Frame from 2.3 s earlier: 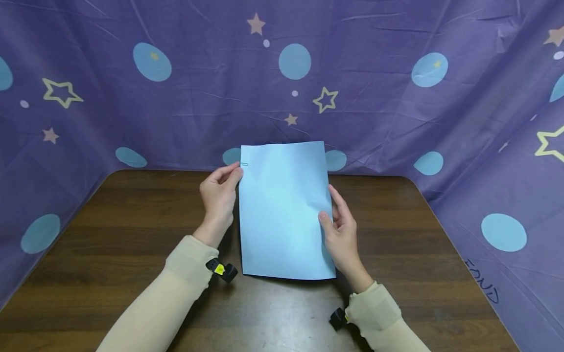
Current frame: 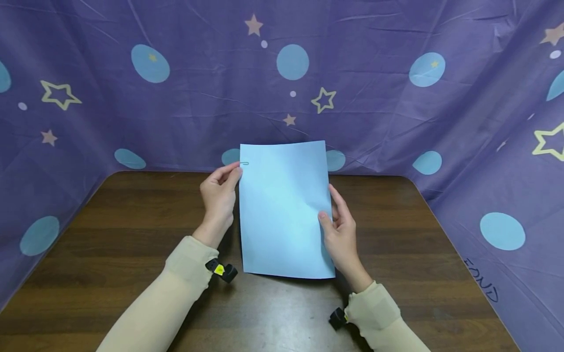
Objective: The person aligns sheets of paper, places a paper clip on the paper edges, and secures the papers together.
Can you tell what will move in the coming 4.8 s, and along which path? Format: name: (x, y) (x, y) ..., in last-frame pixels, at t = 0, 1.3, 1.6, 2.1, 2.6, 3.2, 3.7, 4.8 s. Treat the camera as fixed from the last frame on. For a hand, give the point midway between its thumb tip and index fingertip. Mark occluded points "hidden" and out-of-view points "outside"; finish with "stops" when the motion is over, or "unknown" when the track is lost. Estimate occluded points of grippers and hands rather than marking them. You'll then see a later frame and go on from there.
left hand: (233, 165) (237, 175) (238, 179) (238, 183) (240, 185) (242, 189) stops

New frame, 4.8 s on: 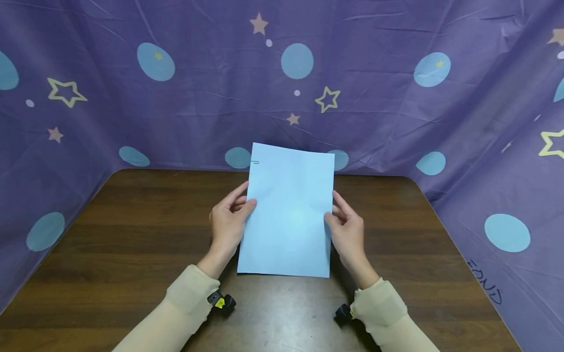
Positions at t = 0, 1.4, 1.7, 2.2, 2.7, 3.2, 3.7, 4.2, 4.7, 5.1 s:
stack of light blue paper sheets: (289, 210) (288, 216) (287, 217) (286, 219) (285, 221) (286, 224) (286, 226) stops
green paper clip: (255, 162) (254, 170) (254, 171) (253, 174) (253, 177) (255, 180) (255, 181) (256, 184) stops
left hand: (245, 191) (245, 195) (245, 196) (245, 197) (244, 199) (245, 201) stops
right hand: (324, 202) (320, 203) (319, 204) (317, 206) (316, 207) (315, 208) (314, 209) stops

